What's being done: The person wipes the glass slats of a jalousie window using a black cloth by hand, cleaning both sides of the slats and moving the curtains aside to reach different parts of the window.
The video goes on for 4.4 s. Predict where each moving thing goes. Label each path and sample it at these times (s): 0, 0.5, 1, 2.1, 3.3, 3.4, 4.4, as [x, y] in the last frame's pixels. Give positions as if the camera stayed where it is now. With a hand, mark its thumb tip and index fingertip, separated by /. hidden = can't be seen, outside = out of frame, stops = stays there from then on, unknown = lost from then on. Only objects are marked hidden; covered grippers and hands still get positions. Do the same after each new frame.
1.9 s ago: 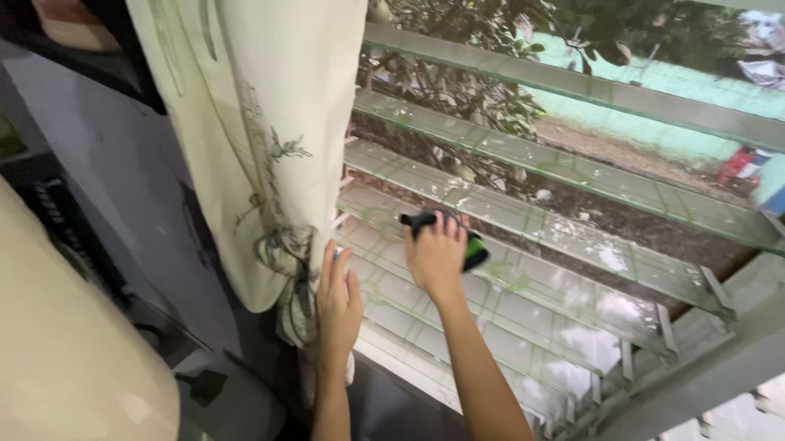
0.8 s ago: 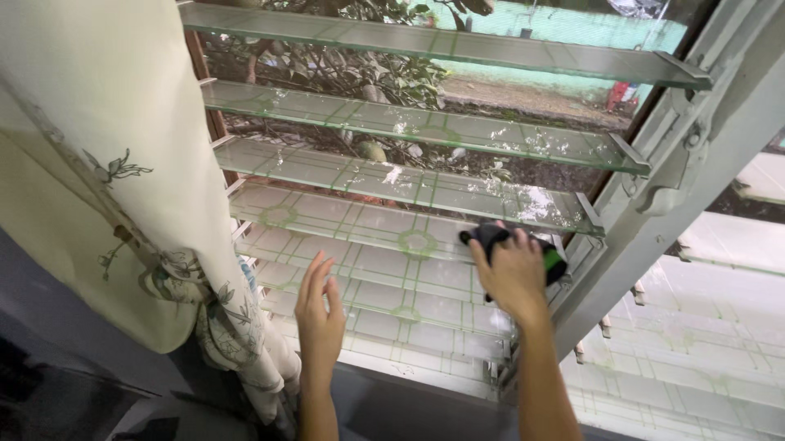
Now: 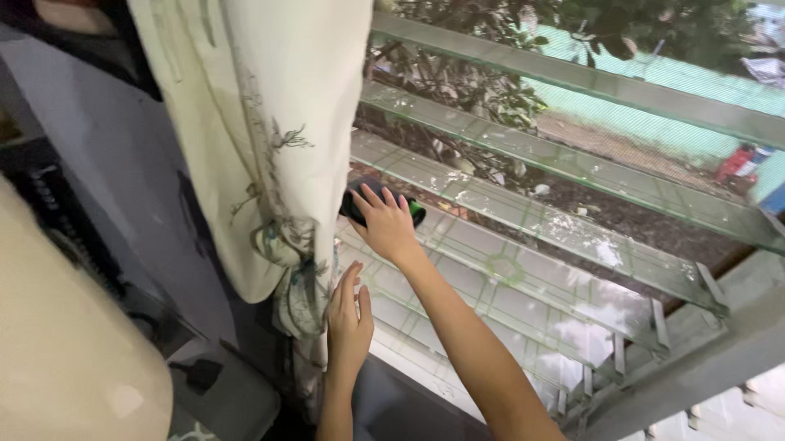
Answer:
black and green cloth: [380, 205] [624, 342] [602, 262] [600, 238] [415, 165] [446, 175] [718, 196]
left hand: [364, 289]/[359, 265] [428, 289]/[432, 267] [400, 245]/[401, 221] [436, 240]/[439, 223] [375, 234]/[374, 210] [381, 234]/[382, 213] [441, 172]/[444, 153]
right hand: [354, 223]/[358, 191] [621, 354]/[623, 351] [551, 243]/[579, 242] [575, 236]/[599, 248] [391, 171]/[406, 146] [422, 184]/[440, 160] [661, 179]/[682, 185]

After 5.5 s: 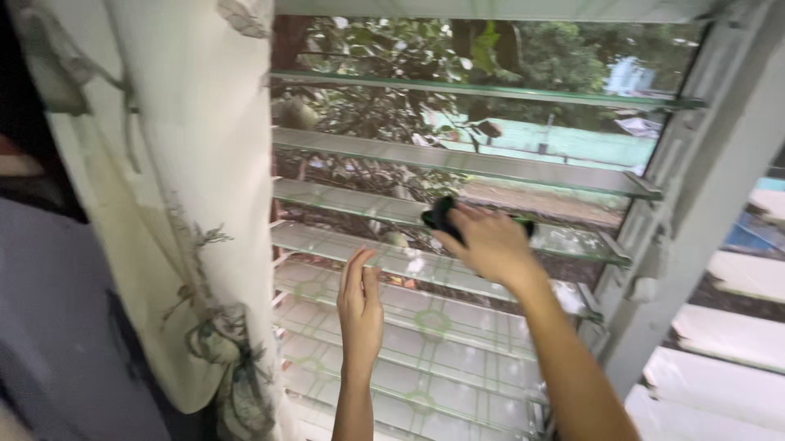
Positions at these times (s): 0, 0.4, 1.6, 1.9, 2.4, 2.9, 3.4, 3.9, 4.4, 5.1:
black and green cloth: [466, 220] [543, 240] [468, 225] [563, 240] [590, 179] [465, 150] [317, 127] [501, 161] [510, 161] [300, 131]
left hand: [367, 269]/[372, 251] [372, 271]/[381, 252] [349, 269]/[356, 250] [363, 269]/[371, 251] [368, 260]/[377, 243] [314, 226]/[311, 206] [281, 216]/[280, 198] [382, 217]/[385, 197] [353, 213]/[352, 194] [277, 215]/[270, 193]
right hand: [435, 236]/[454, 217] [503, 243]/[528, 247] [438, 241]/[461, 225] [539, 242]/[548, 235] [553, 188]/[581, 176] [429, 157]/[458, 156] [284, 137]/[301, 121] [476, 177]/[488, 160] [474, 172]/[497, 167] [262, 141]/[285, 125]

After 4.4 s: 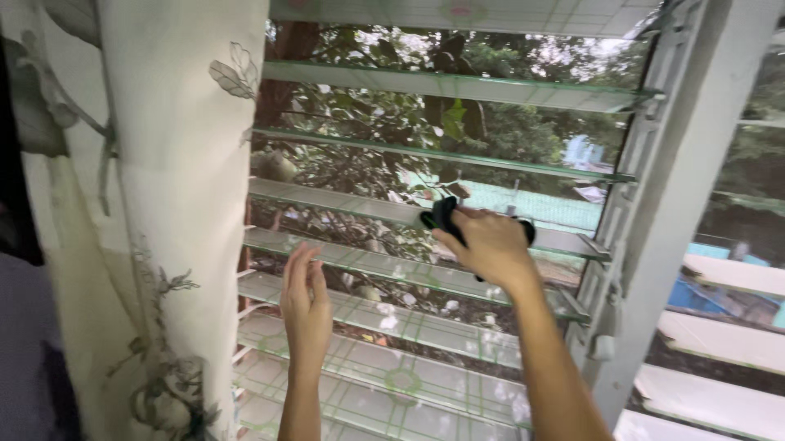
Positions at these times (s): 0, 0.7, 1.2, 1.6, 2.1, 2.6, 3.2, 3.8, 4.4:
black and green cloth: [469, 223] [274, 181] [444, 219] [557, 209] [558, 167] [348, 125] [323, 127] [558, 163] [306, 110]
left hand: [316, 265]/[316, 246] [239, 263]/[235, 241] [314, 267]/[318, 245] [364, 252]/[369, 233] [336, 212]/[343, 193] [248, 196]/[230, 168] [286, 199]/[276, 169] [358, 197]/[359, 167] [226, 187]/[219, 163]
right hand: [434, 232]/[457, 227] [235, 189]/[260, 174] [417, 233]/[434, 214] [574, 206]/[577, 191] [530, 166]/[552, 164] [309, 129]/[354, 148] [302, 135]/[341, 150] [531, 158]/[579, 190] [278, 113]/[310, 129]

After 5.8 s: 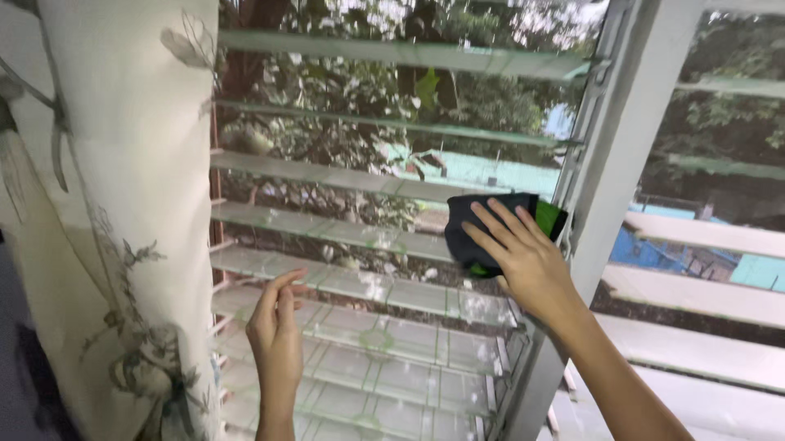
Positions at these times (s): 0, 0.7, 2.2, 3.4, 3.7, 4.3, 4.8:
black and green cloth: [500, 230] [396, 266] [372, 317] [507, 375] [471, 387] [258, 337] [356, 366]
left hand: [286, 289]/[300, 275] [249, 340]/[268, 329] [228, 385]/[243, 369] [297, 403]/[313, 388] [262, 414]/[279, 400] [212, 427]/[231, 412] [283, 419]/[297, 408]
right hand: [503, 260]/[477, 209] [376, 293]/[380, 247] [357, 346]/[348, 297] [509, 430]/[483, 360] [443, 416]/[440, 367] [213, 366]/[234, 320] [348, 405]/[334, 351]

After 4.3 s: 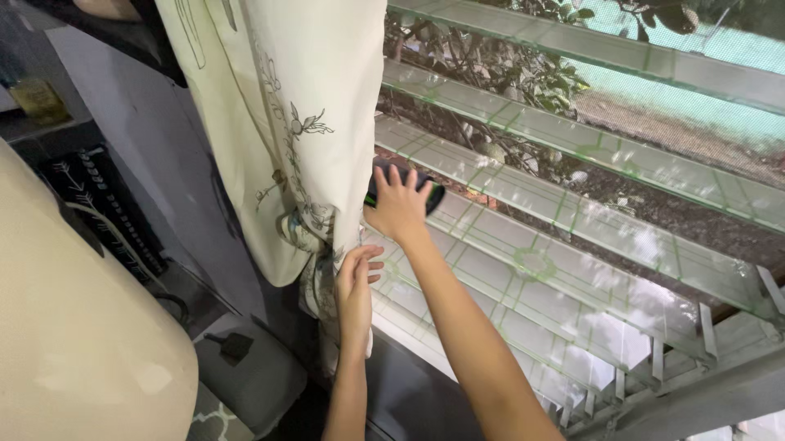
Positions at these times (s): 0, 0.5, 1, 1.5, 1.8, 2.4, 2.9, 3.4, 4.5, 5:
black and green cloth: [401, 187] [502, 242] [627, 336] [446, 260] [384, 224] [593, 343] [580, 387] [411, 284] [593, 424] [447, 324]
left hand: [364, 258]/[379, 250] [422, 269]/[435, 263] [437, 286]/[452, 279] [362, 283]/[373, 277] [365, 290]/[374, 279] [447, 315]/[459, 310] [416, 329]/[427, 323] [390, 336]/[386, 312] [449, 358]/[455, 344] [392, 347]/[397, 335]
right hand: [361, 204]/[381, 166] [485, 275]/[482, 222] [592, 357]/[595, 312] [418, 285]/[433, 242] [358, 250]/[359, 210] [556, 367]/[571, 313] [562, 418]/[553, 359] [391, 302]/[396, 262] outside/[569, 399] [428, 337]/[436, 298]

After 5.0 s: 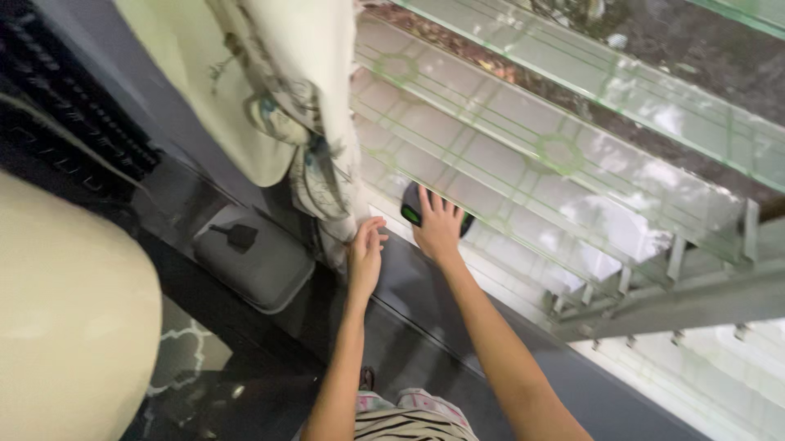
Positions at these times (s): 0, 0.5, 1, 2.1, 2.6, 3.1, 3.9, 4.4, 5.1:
black and green cloth: [433, 209] [386, 184] [554, 289] [374, 218] [452, 265] [522, 419] outside outside outside
left hand: [375, 231]/[381, 220] [356, 237]/[361, 226] [424, 257]/[432, 247] [359, 264]/[365, 257] [390, 255]/[397, 249] [440, 337]/[448, 334] outside outside outside
right hand: [413, 222]/[424, 183] [368, 198]/[372, 161] [527, 285]/[544, 261] [354, 229]/[360, 195] [436, 277]/[439, 246] [560, 429]/[532, 408] outside outside outside

